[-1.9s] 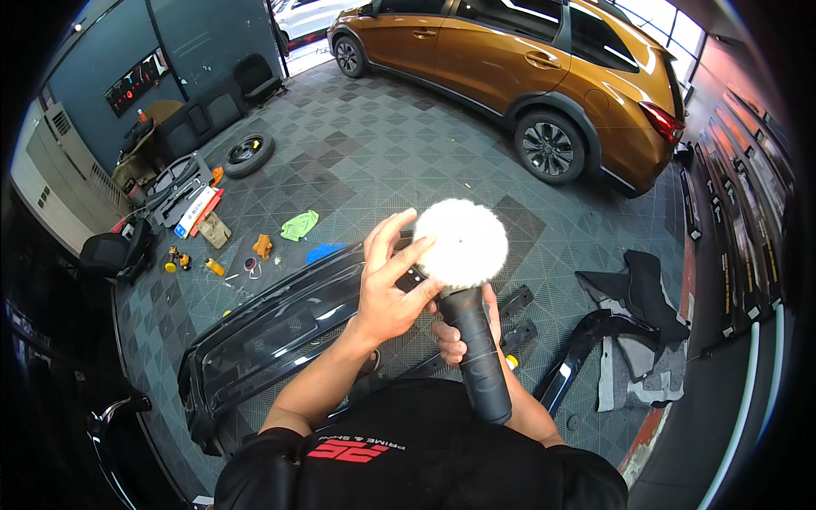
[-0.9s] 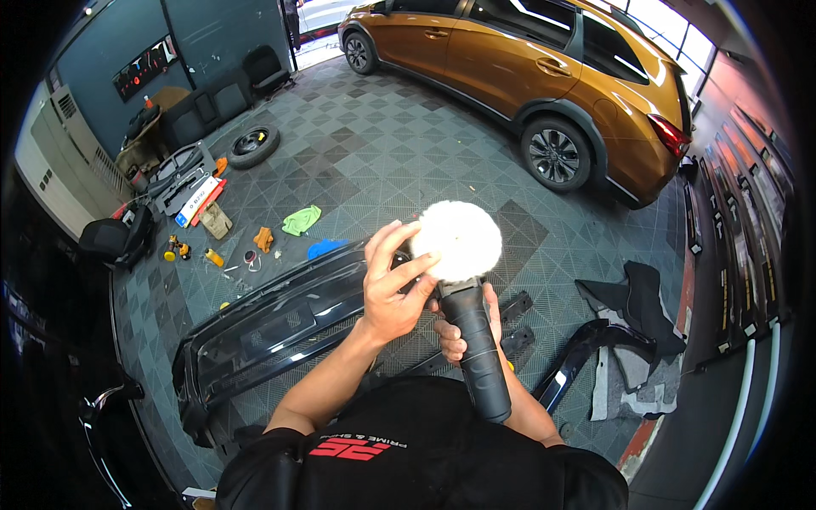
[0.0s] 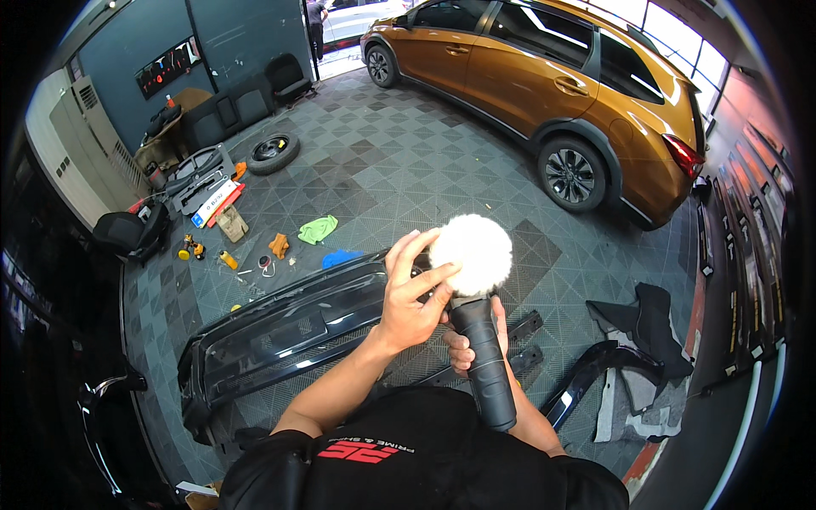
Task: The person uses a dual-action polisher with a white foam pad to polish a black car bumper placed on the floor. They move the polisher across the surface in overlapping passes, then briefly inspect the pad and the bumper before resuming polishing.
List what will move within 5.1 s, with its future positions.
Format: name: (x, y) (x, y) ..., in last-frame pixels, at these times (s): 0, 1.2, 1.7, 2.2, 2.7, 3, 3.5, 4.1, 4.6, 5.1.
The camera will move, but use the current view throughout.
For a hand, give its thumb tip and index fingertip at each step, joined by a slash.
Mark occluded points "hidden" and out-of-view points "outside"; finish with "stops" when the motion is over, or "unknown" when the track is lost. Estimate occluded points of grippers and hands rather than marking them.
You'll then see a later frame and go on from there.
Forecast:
black polisher with white pad: (474, 316) (471, 331) (465, 320) (469, 320) (467, 319) (465, 317) (460, 288) (304, 269) (290, 251) (235, 293)
left hand: (452, 289)/(455, 262) (462, 302)/(433, 252) (452, 289)/(420, 246) (418, 288)/(401, 245) (426, 330)/(409, 261) (440, 330)/(425, 268) (420, 310)/(402, 289) (293, 263)/(307, 273) (280, 238)/(299, 238) (217, 305)/(234, 283)
right hand: (501, 296)/(447, 316) (497, 306)/(441, 326) (488, 297)/(439, 317) (492, 297)/(441, 317) (491, 294)/(437, 316) (488, 291)/(431, 316) (490, 262)/(440, 279) (313, 282)/(316, 269) (301, 268)/(302, 245) (251, 308)/(252, 284)

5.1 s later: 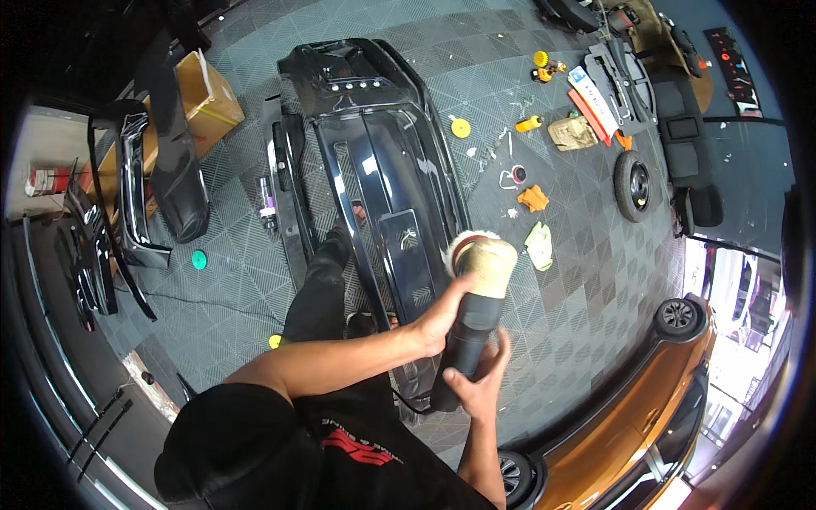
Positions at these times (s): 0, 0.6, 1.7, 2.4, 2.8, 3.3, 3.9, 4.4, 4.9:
black polisher with white pad: (478, 310) (412, 169) (406, 163) (402, 156) (401, 152) (408, 176) (403, 165) (414, 206) (409, 190)
left hand: (467, 270)/(496, 297) (404, 147)/(408, 155) (398, 137)/(398, 147) (397, 130)/(393, 142) (392, 129)/(388, 137) (401, 153)/(398, 162) (397, 141)/(394, 151) (411, 184)/(407, 192) (407, 169)/(403, 177)
right hand: (444, 369)/(486, 326) (420, 220)/(440, 206) (416, 210)/(432, 193) (414, 203)/(430, 186) (414, 197)/(428, 179) (417, 224)/(433, 207) (409, 215)/(427, 199) (420, 255)/(439, 239) (416, 241)/(435, 223)

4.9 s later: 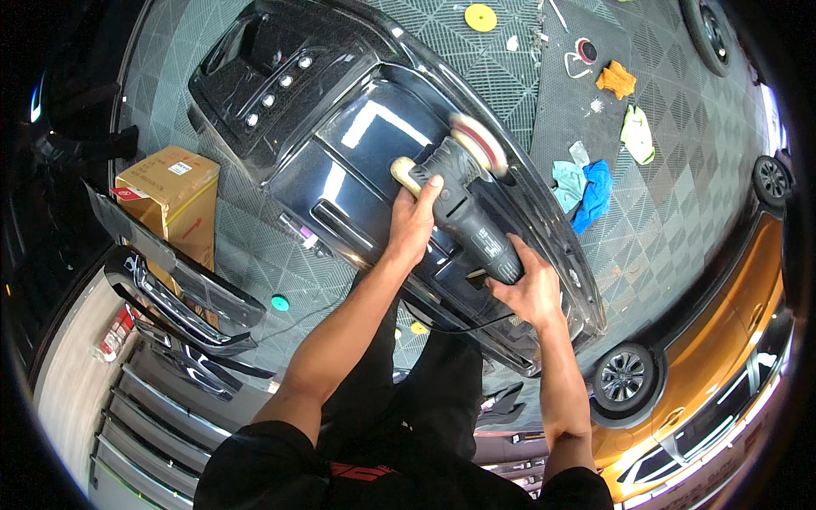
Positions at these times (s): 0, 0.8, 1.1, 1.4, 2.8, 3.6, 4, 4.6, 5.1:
black polisher with white pad: (455, 201) (480, 238) (470, 231) (477, 247) (455, 216) (483, 243) (494, 251) (501, 262) (510, 274)
left hand: (435, 177)/(436, 173) (466, 217)/(464, 212) (455, 211)/(452, 205) (467, 227)/(463, 221) (435, 190)/(433, 185) (472, 225)/(465, 214) (488, 233)/(477, 224) (495, 244)/(474, 249) (511, 260)/(482, 260)
right hand: (493, 283)/(512, 234) (508, 319)/(529, 274) (501, 315)/(521, 268) (509, 326)/(528, 283) (496, 302)/(513, 249) (516, 318)/(532, 274) (521, 322)/(537, 279) (527, 329)/(542, 287) (527, 338)/(544, 299)

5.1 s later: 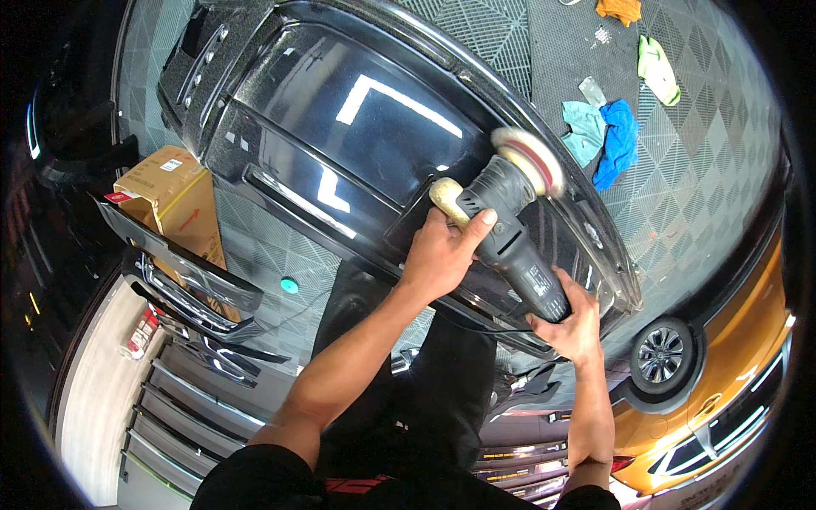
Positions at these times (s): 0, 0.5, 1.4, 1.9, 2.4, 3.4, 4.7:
black polisher with white pad: (502, 233) (491, 223) (502, 231) (490, 225) (531, 265) (532, 266) (453, 179)
left hand: (491, 211)/(465, 216) (480, 203)/(458, 204) (491, 217)/(469, 213) (474, 205)/(460, 204) (530, 254)/(509, 243) (532, 252)/(510, 246) (418, 145)/(416, 156)
right hand: (533, 318)/(554, 266) (529, 312)/(549, 258) (532, 319)/(554, 268) (529, 310)/(547, 257) (557, 341)/(576, 296) (557, 340)/(577, 296) (509, 283)/(530, 217)

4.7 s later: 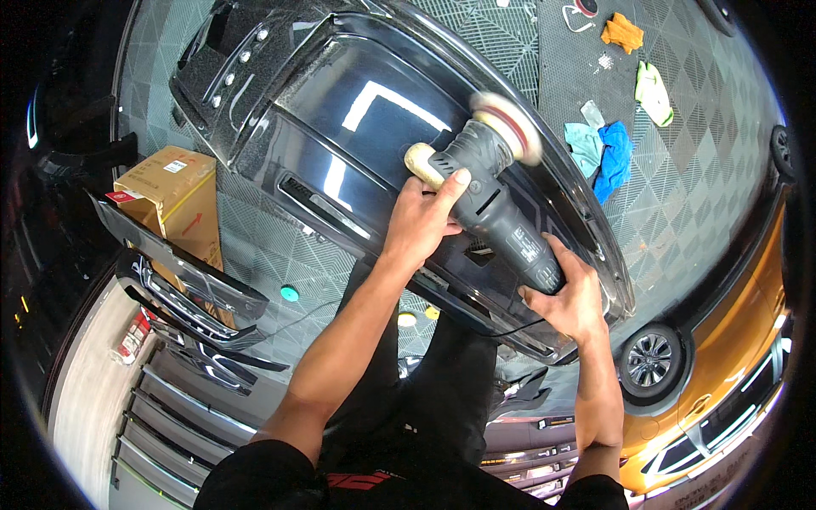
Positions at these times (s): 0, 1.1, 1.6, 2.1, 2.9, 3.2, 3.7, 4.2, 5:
black polisher with white pad: (483, 200) (398, 115) (380, 105) (373, 104) (435, 166) (454, 180) (553, 278) (541, 276) (540, 263)
left hand: (460, 169)/(447, 176) (357, 84)/(367, 115) (336, 77)/(352, 105) (330, 78)/(347, 105) (415, 135)/(404, 140) (468, 204)/(466, 169) (516, 300)/(551, 257) (494, 291)/(520, 247) (491, 277)/(519, 233)
right hand: (528, 292)/(547, 235) (469, 218)/(486, 148) (460, 201)/(473, 129) (455, 197)/(466, 124) (471, 286)/(500, 225) (423, 300)/(457, 243) (563, 319)/(555, 286) (562, 286)/(552, 277) (549, 288)/(545, 268)

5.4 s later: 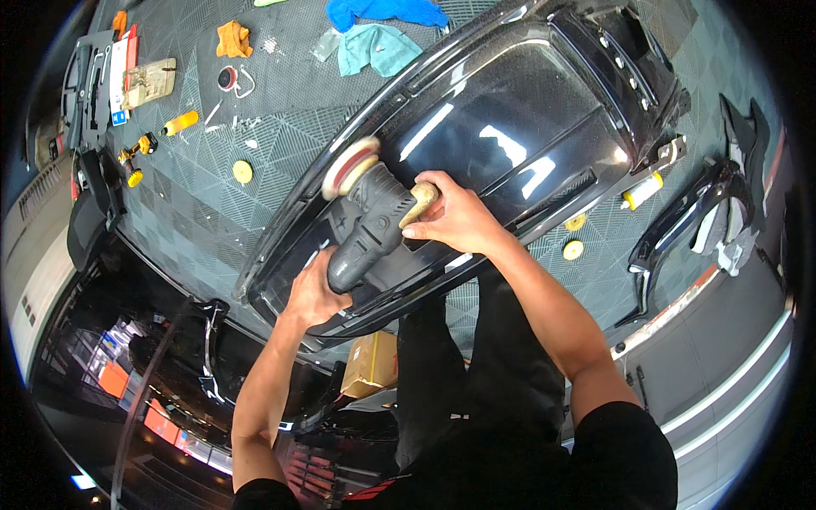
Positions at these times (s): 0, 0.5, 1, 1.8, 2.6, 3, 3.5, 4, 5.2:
black polisher with white pad: (374, 219) (366, 223) (386, 202) (410, 179) (427, 165) (425, 169) (444, 152) (462, 133) (497, 107)
left hand: (348, 297)/(337, 249) (346, 301)/(337, 257) (362, 288)/(350, 238) (379, 276)/(365, 223) (390, 266)/(375, 208) (394, 271)/(374, 213) (407, 257)/(388, 197) (424, 238)/(405, 179) (456, 209)/(437, 151)
right hand: (405, 232)/(417, 186) (405, 231)/(413, 188) (428, 213)/(435, 168) (452, 191)/(462, 144) (470, 172)/(483, 128) (470, 173)/(481, 133) (488, 157)/(501, 115) (510, 135)/(514, 106) (541, 108)/(544, 83)

